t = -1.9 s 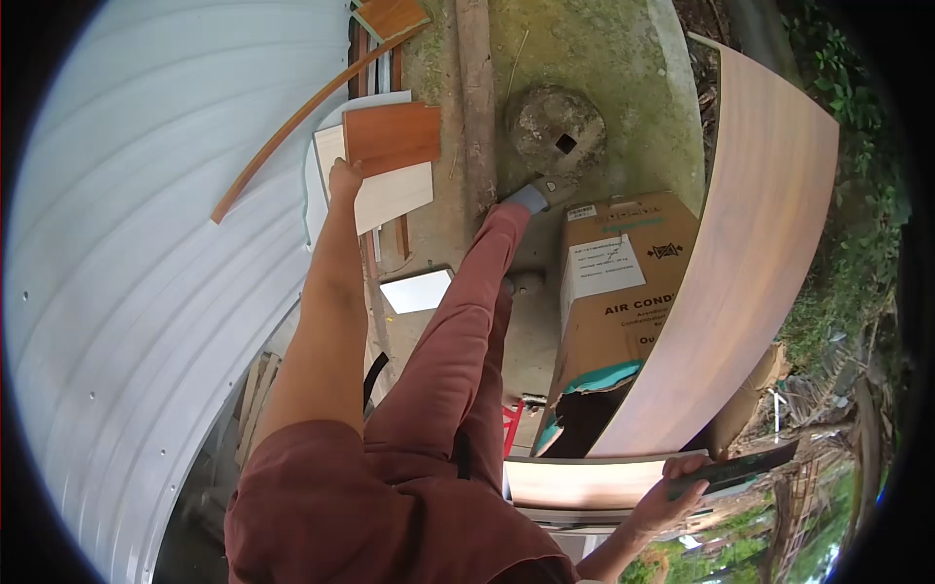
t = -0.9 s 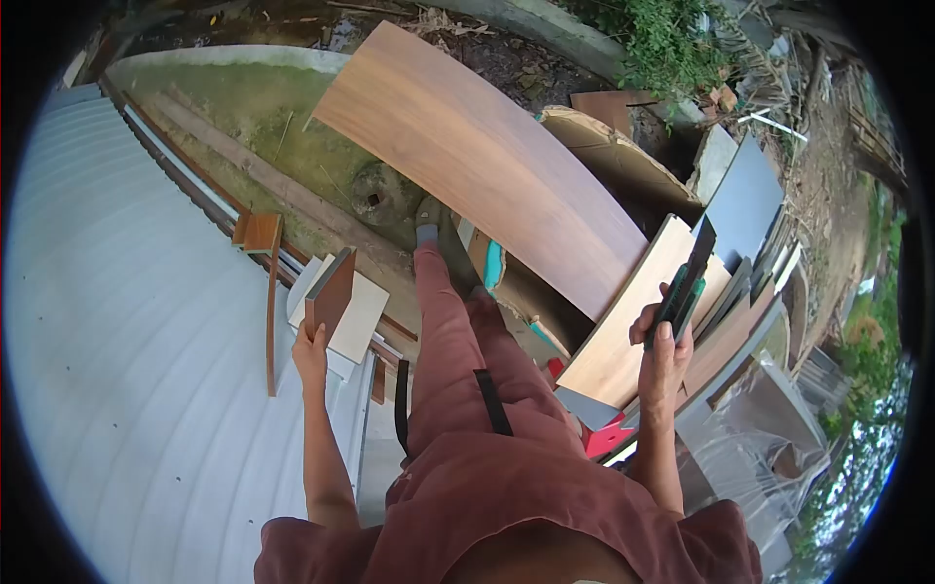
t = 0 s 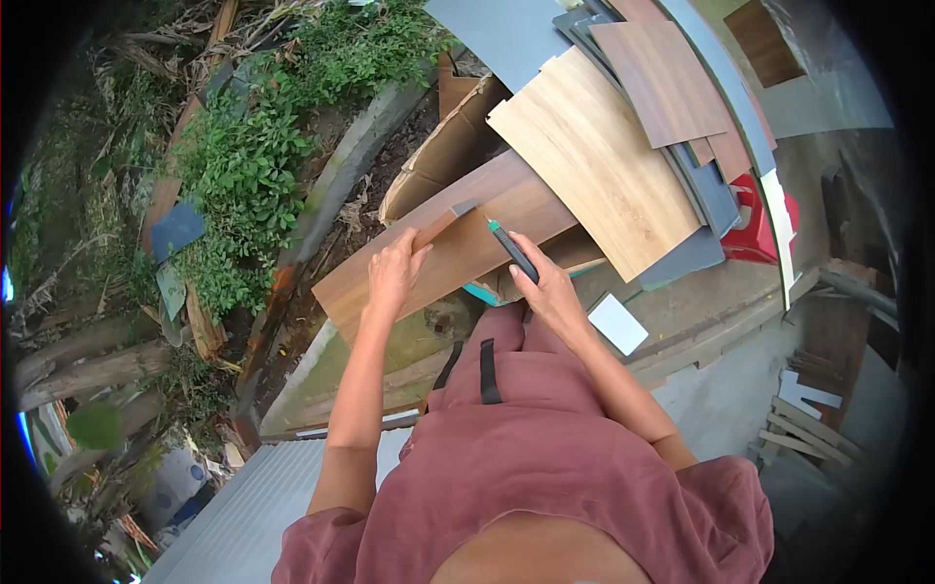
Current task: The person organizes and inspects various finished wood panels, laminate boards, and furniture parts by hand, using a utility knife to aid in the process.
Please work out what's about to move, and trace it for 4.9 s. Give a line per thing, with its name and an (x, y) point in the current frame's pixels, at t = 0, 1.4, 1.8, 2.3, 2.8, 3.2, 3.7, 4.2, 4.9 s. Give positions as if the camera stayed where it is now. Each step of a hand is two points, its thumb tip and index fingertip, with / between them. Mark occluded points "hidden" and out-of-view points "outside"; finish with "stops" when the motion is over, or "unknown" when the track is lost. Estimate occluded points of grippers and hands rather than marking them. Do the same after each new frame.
green and black utility knife: (508, 247) (500, 228) (495, 223) (527, 216) (416, 266) (424, 268) (500, 153) (565, 191) (482, 230)
small reddish-brown panel with white sticker: (438, 228) (466, 204) (470, 206) (438, 220) (395, 247) (388, 227) (414, 208) (428, 224) (475, 186)
left hand: (428, 248)/(415, 233) (426, 225)/(414, 215) (424, 221)/(408, 214) (418, 229)/(401, 221) (406, 266)/(397, 253) (417, 238)/(405, 229) (428, 237)/(410, 223) (465, 228)/(423, 189) (453, 216)/(433, 208)
right hand: (514, 270)/(518, 234) (503, 233)/(497, 228) (503, 241)/(502, 221) (536, 242)/(537, 210) (452, 287)/(419, 257) (466, 295)/(426, 272) (539, 179)/(521, 142) (578, 221)/(575, 184) (516, 262)/(499, 218)

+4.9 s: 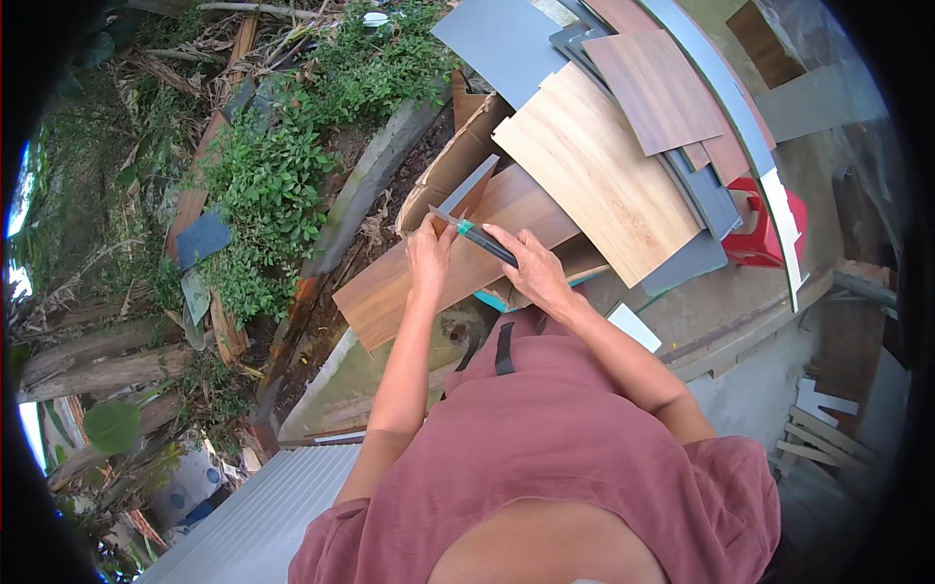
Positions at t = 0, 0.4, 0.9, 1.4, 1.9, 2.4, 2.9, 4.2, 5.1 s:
green and black utility knife: (478, 237) (499, 210) (512, 167) (502, 229) (594, 252) (634, 248) (555, 252) (448, 332) (537, 235)
small reddish-brown panel with white sticker: (466, 197) (461, 209) (444, 222) (435, 229) (562, 90) (670, 77) (672, 86) stops
whitish wood-grain panel with slots: hidden hidden hidden hidden hidden hidden (450, 425) (530, 397) (419, 398)
left hand: (455, 225)/(437, 218) (447, 238)/(432, 231) (421, 253)/(408, 252) (402, 253)/(396, 247) (535, 135)/(540, 130) (675, 113)/(678, 128) (445, 228)/(462, 220) (524, 418)/(536, 426) (422, 440)/(406, 431)
right hand: (510, 265)/(492, 225) (528, 235)/(512, 203) (522, 186)/(519, 166) (510, 242)/(509, 238) (600, 274)/(597, 261) (626, 249)/(623, 241) (570, 264)/(576, 264) (454, 350)/(465, 326) (550, 257)/(559, 265)

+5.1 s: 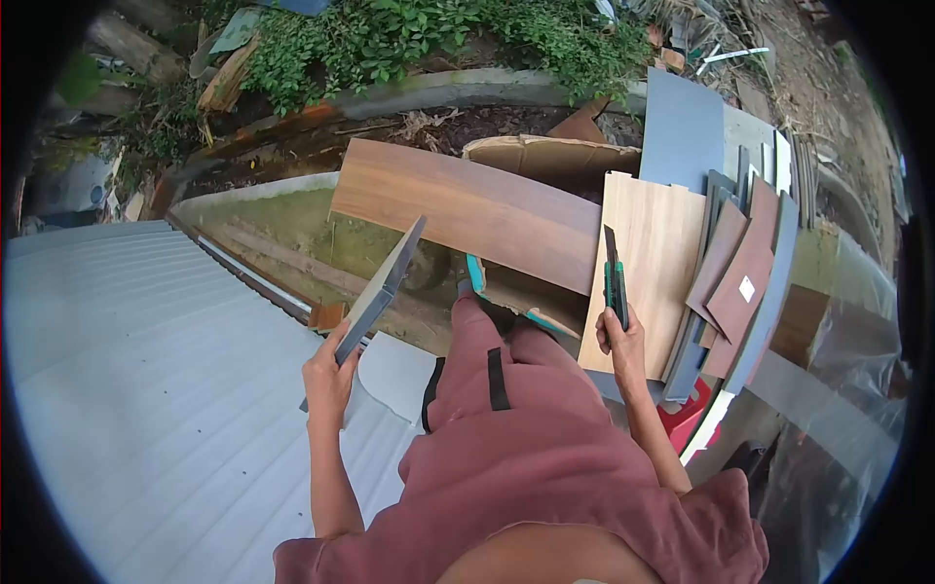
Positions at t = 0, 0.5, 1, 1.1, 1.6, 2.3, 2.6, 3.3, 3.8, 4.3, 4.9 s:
green and black utility knife: (615, 283) (607, 273) (580, 261) (575, 257) (562, 258) (593, 300) (614, 304) (588, 242) (638, 274) (646, 301) (582, 240)
whitish wood-grain panel with slots: (374, 302) (500, 206) (559, 211) (562, 214) (562, 206) (493, 185) (524, 190) (582, 207) (562, 179) (583, 223) (614, 219)
left hand: (354, 348)/(345, 324) (478, 211)/(482, 193) (509, 197)/(522, 183) (511, 198)/(523, 182) (512, 194)/(522, 177) (421, 179)/(426, 154) (458, 198)/(464, 175) (531, 201)/(540, 174) (515, 169)/(514, 120) (572, 260)/(582, 191) (568, 202)/(562, 180)
right hand: (608, 307)/(604, 318) (593, 301)/(613, 280) (567, 284)/(591, 264) (562, 281)/(585, 261) (554, 279)/(568, 265) (578, 318)/(598, 305) (595, 323)/(624, 309) (578, 288)/(605, 251) (625, 299)/(647, 281) (631, 320)/(651, 307) (570, 290)/(607, 252)

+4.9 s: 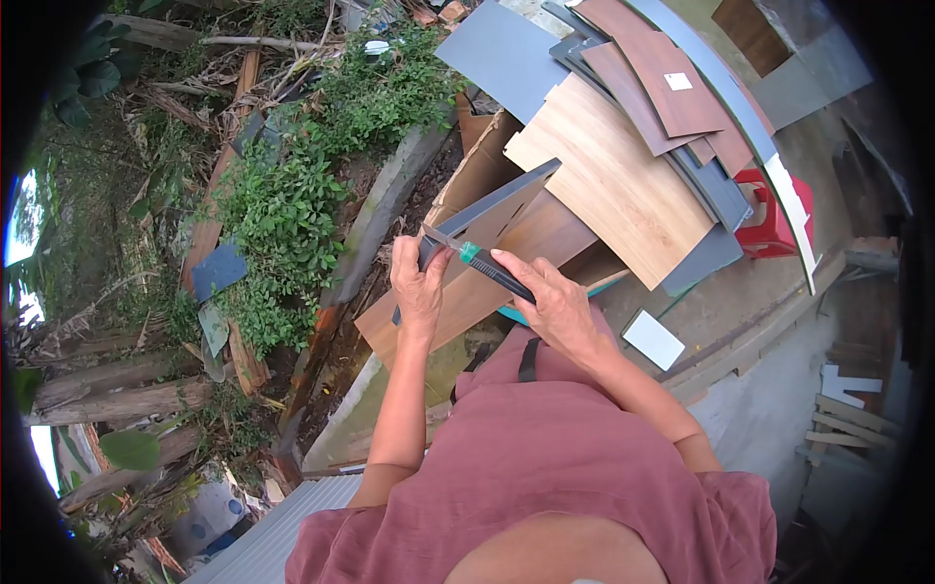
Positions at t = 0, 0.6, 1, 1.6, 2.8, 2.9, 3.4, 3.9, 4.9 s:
green and black utility knife: (482, 263) (567, 174) (515, 213) (572, 242) (750, 120) (744, 121) (737, 132) (470, 262) (430, 293)
whitish wood-grain panel with slots: (479, 226) (443, 243) (431, 252) (441, 242) (694, 85) (691, 87) (672, 93) stops
left hand: (452, 249)/(432, 244) (386, 284)/(374, 282) (363, 303)/(357, 298) (383, 276)/(380, 270) (621, 40)/(628, 51) (616, 44)/(626, 54) (564, 119)/(567, 123) (510, 412)/(518, 411) (570, 440)/(573, 454)
right hand: (521, 294)/(499, 252) (574, 196)/(573, 175) (525, 226)/(518, 212) (576, 267)/(578, 249) (741, 128)/(735, 131) (734, 132)/(729, 135) (723, 149)/(725, 148) (480, 285)/(485, 267) (442, 297)/(449, 291)

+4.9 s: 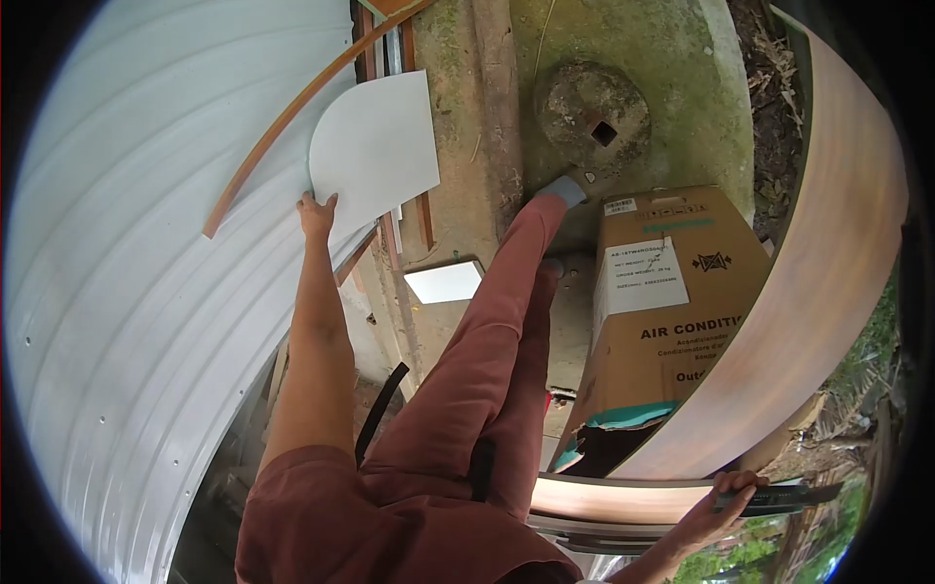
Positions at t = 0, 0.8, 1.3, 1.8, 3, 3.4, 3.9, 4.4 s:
green and black utility knife: (774, 498) outside outside outside (641, 529) (646, 516) outside hidden
white curved panel with green edge: (374, 149) (435, 495) outside outside (709, 557) (707, 561) outside outside
left hand: (336, 195)/(310, 193) (336, 457)/(316, 433) unknown
right hand: (757, 487)/(751, 473) outside outside outside (632, 532)/(643, 525) (630, 518)/(642, 514) outside unknown

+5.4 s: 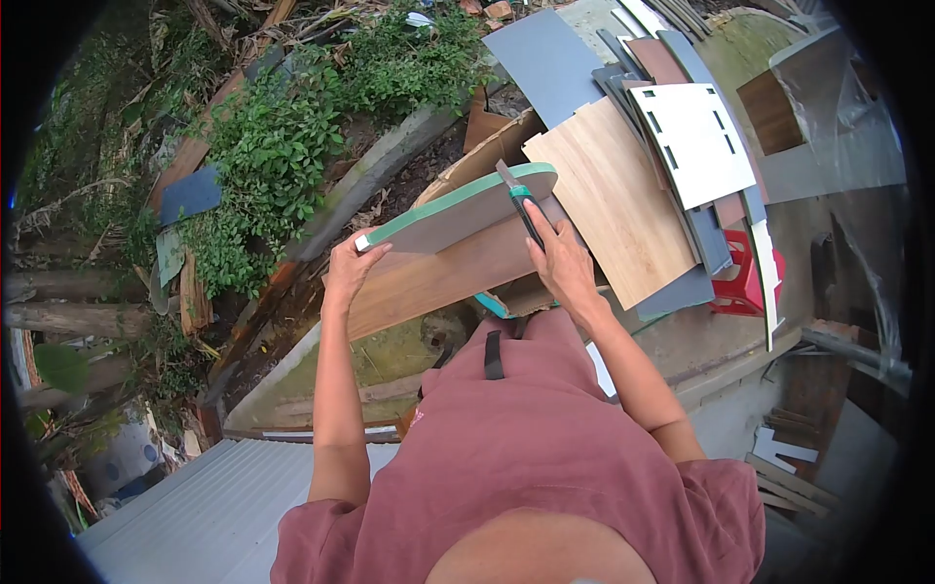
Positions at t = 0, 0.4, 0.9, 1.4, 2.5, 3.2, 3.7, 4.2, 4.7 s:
green and black utility knife: (523, 204) (573, 196) (565, 211) (588, 237) (449, 238) (562, 185) (604, 149) (555, 206) (585, 231)
white curved panel with green edge: (453, 213) (466, 208) (475, 201) (482, 214) (487, 224) (484, 201) (476, 194) (466, 193) (492, 184)
left hand: (389, 246)/(382, 233) (389, 243)/(383, 231) (389, 234)/(382, 227) (405, 258)/(392, 247) (399, 247)/(390, 231) (397, 243)/(383, 237) (377, 235)/(362, 231) (371, 236)/(356, 232) (397, 233)/(386, 225)
right hand: (531, 246)/(531, 204) (580, 212)/(578, 196) (566, 221)/(569, 204) (588, 254)/(595, 233) (474, 293)/(461, 242) (577, 220)/(571, 184) (621, 163)/(605, 156) (569, 213)/(562, 209) (576, 245)/(576, 245)

